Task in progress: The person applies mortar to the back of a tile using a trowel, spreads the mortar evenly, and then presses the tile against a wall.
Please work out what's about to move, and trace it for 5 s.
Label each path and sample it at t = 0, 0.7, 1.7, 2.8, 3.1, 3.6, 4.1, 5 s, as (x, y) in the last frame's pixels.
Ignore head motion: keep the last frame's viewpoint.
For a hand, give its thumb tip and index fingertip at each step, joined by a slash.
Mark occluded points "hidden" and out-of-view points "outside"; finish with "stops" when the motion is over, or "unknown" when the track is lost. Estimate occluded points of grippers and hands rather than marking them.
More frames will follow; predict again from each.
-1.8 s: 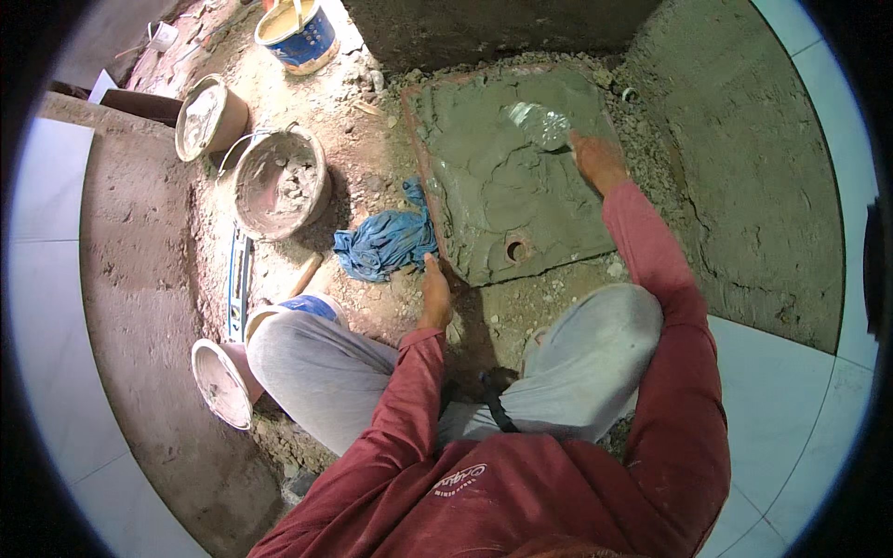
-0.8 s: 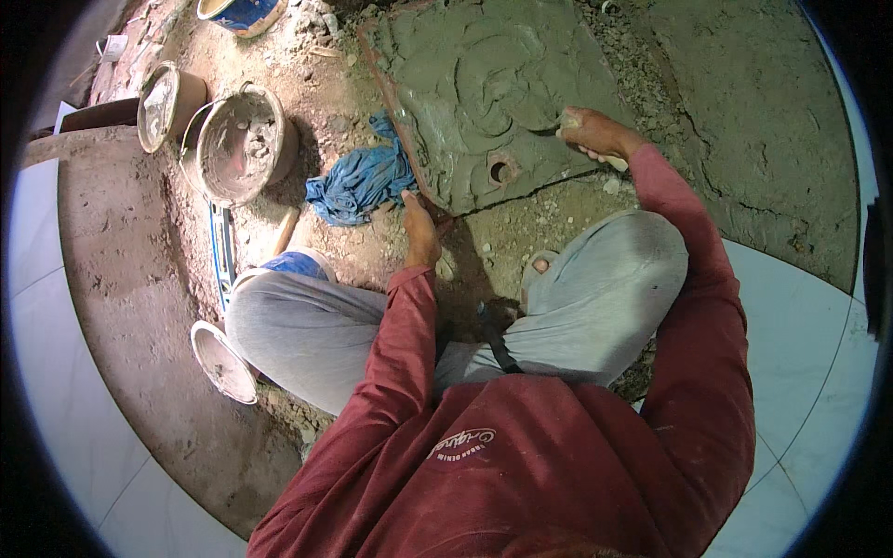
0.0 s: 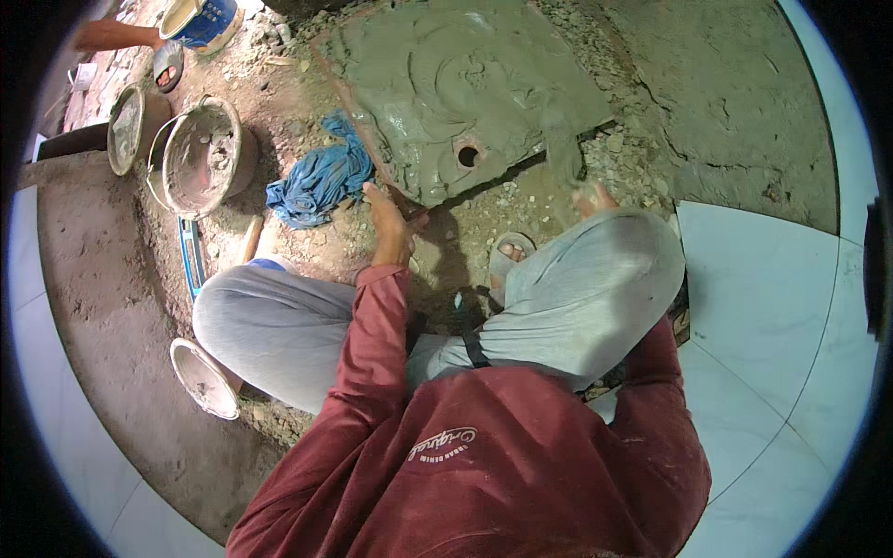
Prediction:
white marble-look tile with round hole: (453, 86) (469, 78) (452, 82) (460, 70) (458, 70) (444, 70) (429, 119) (461, 59)
mortar trowel with pale handle: (568, 165) (611, 152) (508, 191) (602, 128) (570, 166) (604, 53) (217, 160) (217, 160)
left hand: (363, 184)/(394, 184) (367, 185)/(387, 190) (368, 187)/(381, 182) (370, 183)/(384, 176) (366, 182)/(380, 182) (393, 178)/(410, 177) (397, 178)/(415, 182) (349, 163)/(365, 160)
right hand: (578, 193)/(583, 182) (603, 196)/(618, 178) (549, 220)/(556, 208) (585, 153)/(602, 141) (577, 199)/(591, 184) (613, 116)/(618, 91) (242, 107)/(241, 108) (617, 88)/(606, 81)

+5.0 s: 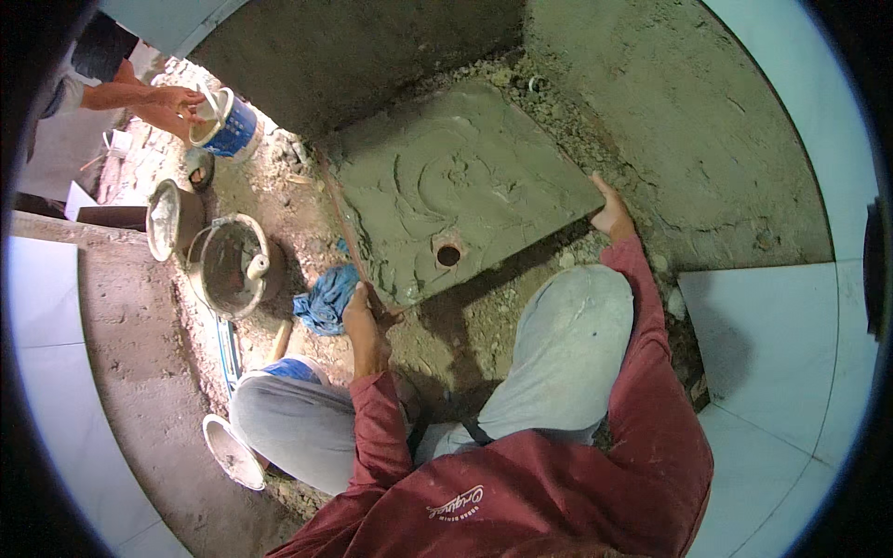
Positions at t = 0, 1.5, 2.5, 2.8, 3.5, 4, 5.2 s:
white marble-look tile with round hole: (449, 181) (518, 107) (604, 56) (635, 44) (610, 27) (634, 57) (575, 69)
left hand: (360, 285)/(375, 282) outside/(376, 14) outside outside outside outside (503, 133)/(529, 145)
right hand: (599, 177)/(590, 171) (617, 214)/(599, 217) (663, 176)/(661, 173) (714, 100)/(734, 60) (731, 310)/(713, 313) (750, 302)/(758, 286) (697, 11)/(725, 27)

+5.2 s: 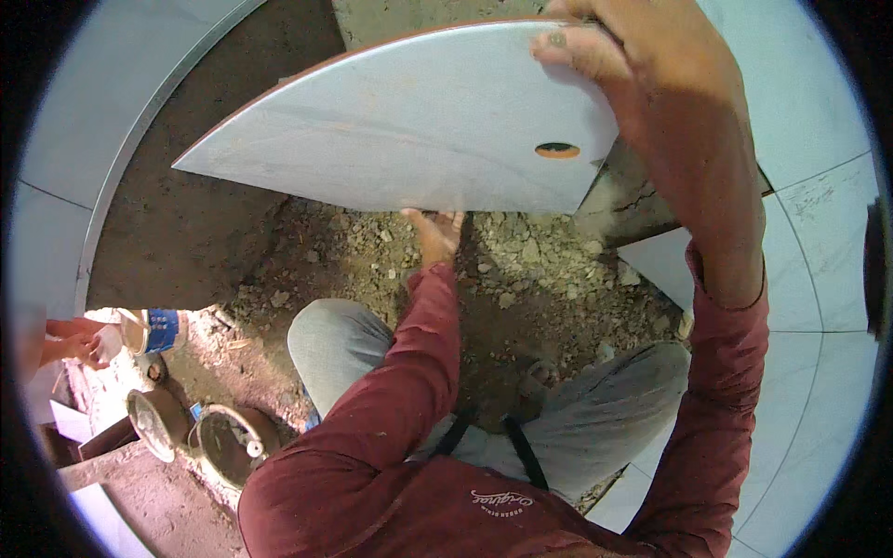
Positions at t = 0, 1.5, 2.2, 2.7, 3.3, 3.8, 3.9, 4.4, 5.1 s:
white marble-look tile with round hole: (433, 133) (594, 190) (576, 145) (573, 135) (585, 135) (579, 145) (579, 140) (584, 137) (573, 126)
left hand: (398, 208)/(429, 200) (454, 217)/(460, 211) (454, 178)/(475, 194) (471, 173)/(486, 194) (473, 173)/(497, 186) (459, 167)/(482, 179) (458, 166)/(481, 179) (463, 162)/(488, 174) (465, 156)/(487, 168)
right hand: (545, 49)/(593, 50) (763, 212)/(773, 209) (761, 189)/(770, 189) (747, 188)/(755, 186) (750, 215)/(765, 215) (708, 220)/(713, 229) (708, 217)/(713, 228) (718, 207)/(725, 223) (718, 200)/(726, 218)

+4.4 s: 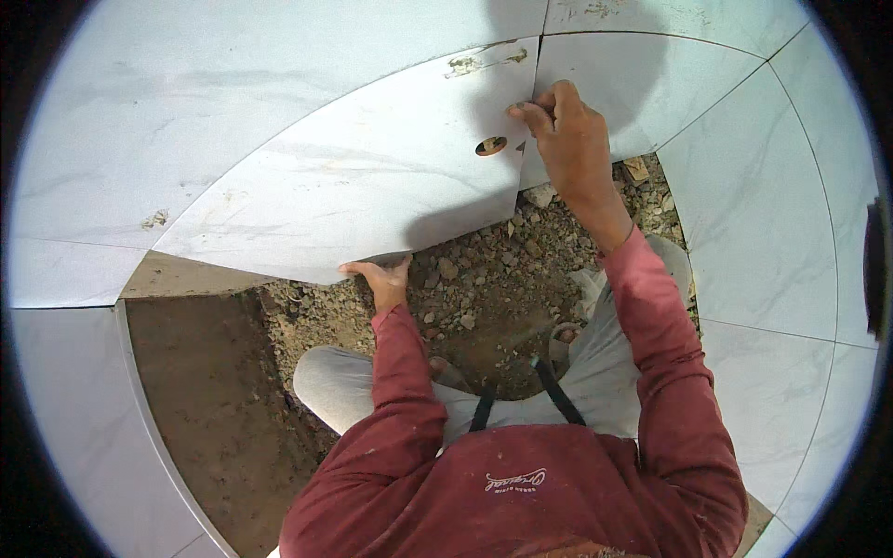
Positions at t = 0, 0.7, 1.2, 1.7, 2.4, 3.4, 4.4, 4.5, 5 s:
white marble-look tile with round hole: (370, 174) (355, 176) (367, 172) (363, 181) (357, 167) (324, 196) (339, 157) (320, 158) (340, 172)
left hand: (337, 270)/(367, 244) (337, 258)/(363, 239) (355, 237)/(375, 224) (407, 239)/(382, 238) (403, 240)/(383, 240) (422, 239)/(403, 239) (432, 229)/(416, 228) (430, 228)/(414, 227) (417, 237)/(402, 231)
right hand: (519, 108)/(545, 109) (510, 102)/(540, 103) (525, 109)/(556, 108) (522, 103)/(544, 111) (503, 103)/(536, 105) (317, 229)/(331, 216) (306, 276)/(303, 266) (288, 248)/(278, 246) (313, 228)/(317, 214)

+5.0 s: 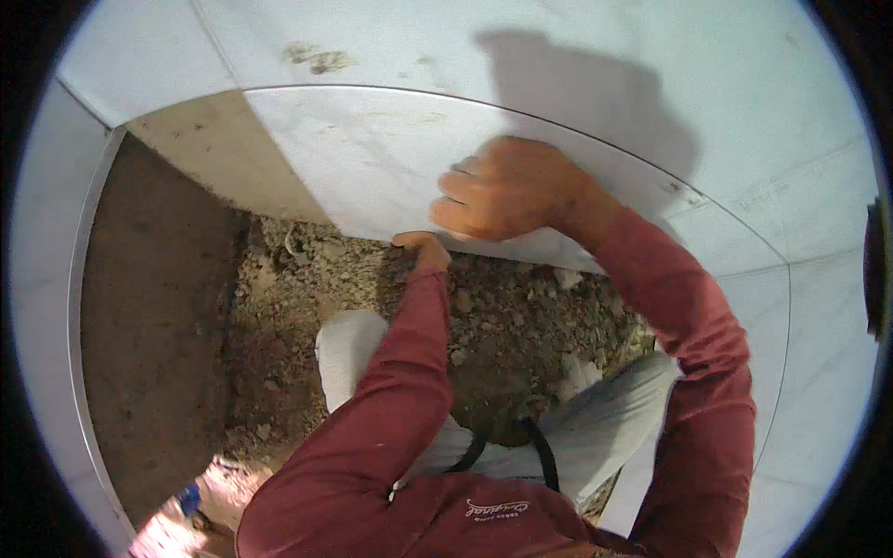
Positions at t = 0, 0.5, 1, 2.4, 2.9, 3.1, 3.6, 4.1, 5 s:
white marble-look tile with round hole: (433, 160) (448, 165) (395, 142) (419, 152) (408, 131) (415, 138) (408, 151) (430, 169) (420, 175)
left hand: (435, 255)/(424, 242) (403, 258)/(405, 252) (368, 222)/(380, 217) (402, 234)/(415, 231) (390, 225)/(404, 222) (391, 228)/(402, 226) (388, 229)/(399, 226) (401, 232)/(410, 231) (407, 238)/(413, 234)
right hand: (456, 214)/(475, 205) (507, 290)/(509, 293) (491, 241)/(481, 248) (493, 246)/(473, 239) (446, 277)/(443, 281) (460, 309)/(458, 297) (437, 302)/(447, 304) (443, 263)/(457, 257) (476, 262)/(497, 248)

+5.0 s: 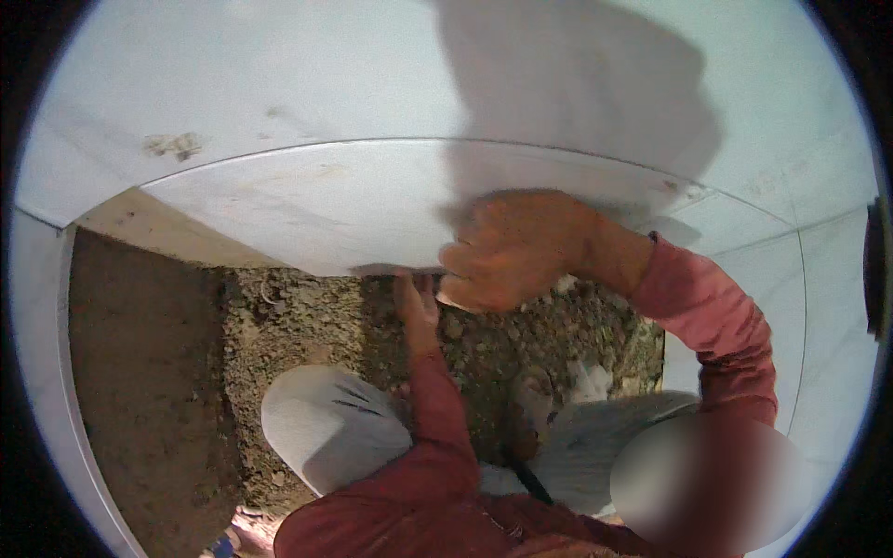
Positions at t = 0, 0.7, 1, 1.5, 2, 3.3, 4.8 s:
white marble-look tile with round hole: (398, 206) (412, 210) (420, 210) (422, 188) (453, 174) (464, 183) (419, 244)
left hand: (399, 268)/(405, 262) (399, 276)/(396, 265) (403, 276)/(400, 266) (406, 271)/(405, 264) (421, 258)/(419, 252) (405, 267)/(407, 261) (383, 278)/(389, 268)
right hand: (456, 317)/(478, 299) (469, 388)/(475, 372) (418, 365)/(432, 361) (279, 411)/(284, 392) (247, 381)/(250, 368) (521, 327)/(525, 318) (464, 265)/(457, 268)

